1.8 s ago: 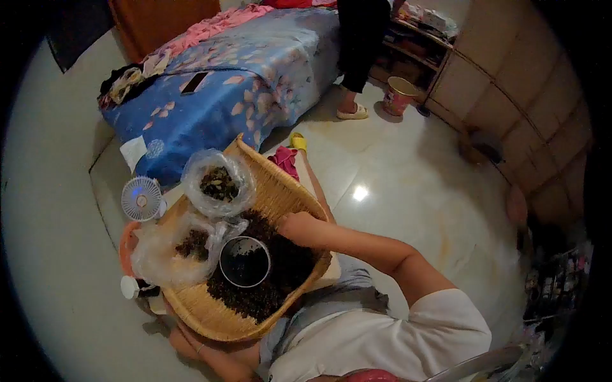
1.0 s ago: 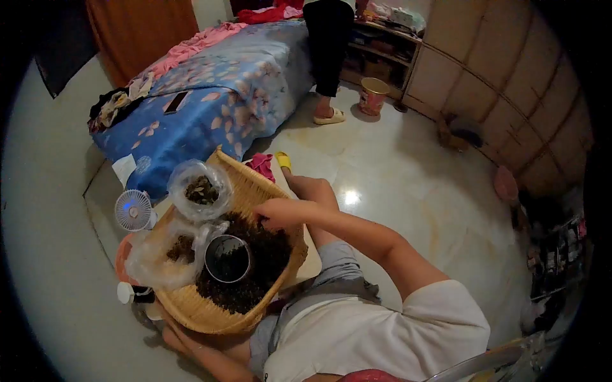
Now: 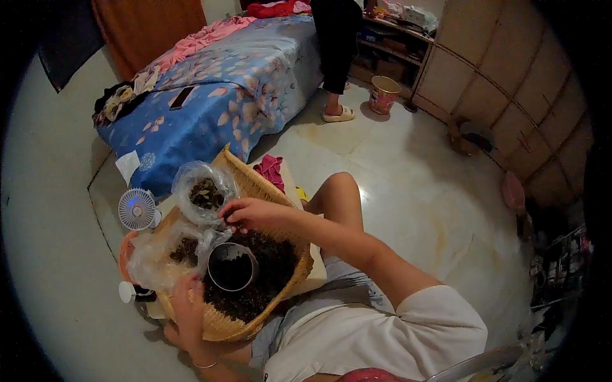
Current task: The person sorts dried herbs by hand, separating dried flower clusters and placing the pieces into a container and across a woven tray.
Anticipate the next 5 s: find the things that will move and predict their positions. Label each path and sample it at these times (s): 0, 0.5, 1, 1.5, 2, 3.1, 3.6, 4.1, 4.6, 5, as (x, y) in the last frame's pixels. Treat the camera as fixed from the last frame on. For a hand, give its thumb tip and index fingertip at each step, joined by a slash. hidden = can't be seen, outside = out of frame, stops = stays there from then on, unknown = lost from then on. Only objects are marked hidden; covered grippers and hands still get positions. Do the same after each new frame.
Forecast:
dark dried flower cluster: (230, 216) (217, 214) (214, 211) (208, 220) (208, 229) (212, 237) stops
left hand: (196, 287)/(191, 277) (277, 311)/(268, 307) (276, 305)/(269, 299) (194, 236)/(195, 227) (201, 240)/(200, 232) (206, 244)/(204, 239) (203, 244)/(203, 239) (203, 244)/(202, 239) (204, 245)/(202, 242) (207, 247)/(205, 242)
right hand: (231, 221)/(221, 219) (218, 221)/(208, 215) (216, 215)/(206, 211) (213, 222)/(200, 217) (211, 228)/(205, 225) (215, 239)/(209, 236) stops

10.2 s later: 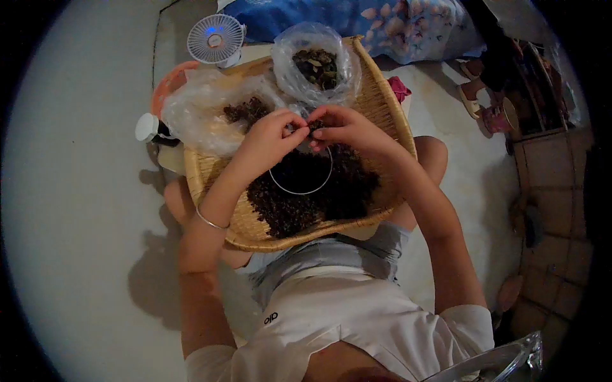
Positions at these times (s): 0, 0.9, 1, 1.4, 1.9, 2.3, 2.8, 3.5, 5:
dark dried flower cluster: (315, 127) (314, 129) (314, 128) (314, 129) (316, 132) (307, 130) (308, 132) (302, 114) (302, 113)
left hand: (305, 132)/(299, 129) (306, 141)/(303, 136) (306, 141)/(303, 138) (307, 138)/(305, 135) (306, 130)/(303, 131) (300, 127)/(298, 129) (300, 129)/(298, 130) (288, 113)/(287, 111) (289, 114)/(289, 111)
right hand: (318, 134)/(308, 125) (319, 133)/(309, 124) (320, 133)/(309, 124) (319, 133)/(309, 123) (322, 124)/(310, 123) (316, 128)/(318, 128) (318, 132)/(316, 132) (315, 132)/(309, 137) (317, 130)/(304, 133)

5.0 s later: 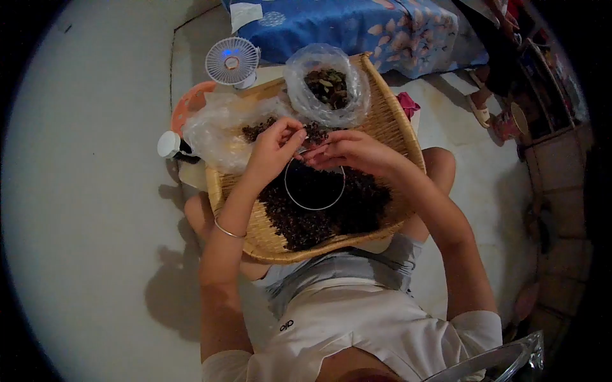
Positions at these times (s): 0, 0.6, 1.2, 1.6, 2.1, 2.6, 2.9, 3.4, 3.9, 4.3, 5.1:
left hand: (303, 134)/(302, 131) (300, 134)/(299, 132) (305, 138)/(305, 136) (308, 138)/(308, 137) (311, 144)/(311, 141) (316, 147)/(317, 146) (314, 146)/(315, 146) (313, 149)/(314, 150) (318, 147)/(317, 147) (314, 144)/(313, 141) (307, 136)/(312, 131)
right hand: (328, 148)/(317, 151) (329, 139)/(321, 148) (324, 144)/(316, 135) (330, 132)/(323, 129) (327, 136)/(322, 133) (326, 140)/(323, 129) (326, 141)/(323, 129) (328, 139)/(323, 128) (326, 143)/(323, 128) (325, 148)/(322, 129) (326, 142)/(323, 131)

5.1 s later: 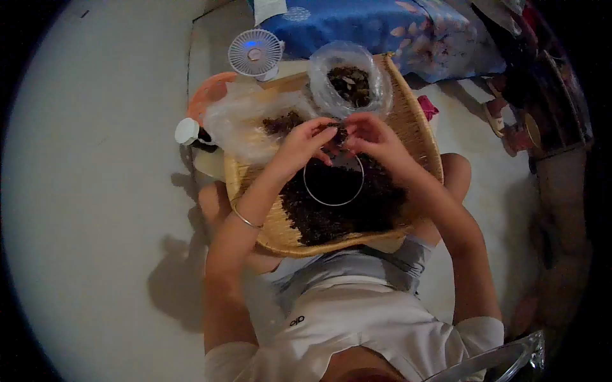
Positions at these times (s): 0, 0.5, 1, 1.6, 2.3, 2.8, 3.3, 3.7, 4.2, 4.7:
dark dried flower cluster: (338, 135) (342, 139) (339, 136) (336, 138) (330, 131) (343, 134) (339, 137) (332, 126) (325, 121) (333, 129)
left hand: (333, 130)/(337, 126) (338, 133)/(343, 130) (334, 130)/(341, 130) (333, 130)/(339, 131) (326, 123)/(331, 123) (340, 125)/(348, 125) (337, 128)/(345, 128) (327, 119)/(335, 120) (319, 116)/(327, 114) (327, 121)/(332, 118)
right hand: (351, 137)/(348, 126) (355, 140)/(350, 143) (354, 135)/(346, 143) (349, 141)/(343, 143) (353, 157)/(348, 152) unknown

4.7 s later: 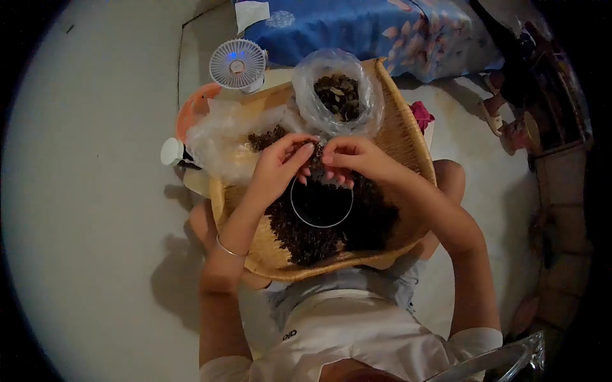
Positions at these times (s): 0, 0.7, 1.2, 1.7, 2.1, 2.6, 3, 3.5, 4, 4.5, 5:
dark dried flower cluster: (316, 156) (313, 152) (311, 150) (317, 150) (321, 150) (320, 151) (320, 149) (319, 149) (308, 139) (322, 147) (294, 134)
left hand: (308, 148)/(314, 142) (306, 146)/(313, 141) (305, 146)/(311, 142) (309, 146)/(312, 143) (312, 148)/(315, 144) (311, 148)/(314, 143) (311, 147)/(313, 141) (310, 147)/(312, 140) (295, 137)/(307, 136) (309, 143)/(313, 135) (286, 134)/(299, 130)
right hand: (328, 157)/(325, 164) (327, 160)/(322, 166) (326, 165)/(321, 169) (323, 162)/(324, 165) (325, 161)/(325, 164) (326, 160)/(323, 165) (325, 159)/(322, 164) (327, 157)/(324, 160) (323, 171)/(311, 155) (318, 167)/(312, 176) (319, 169)/(314, 178)

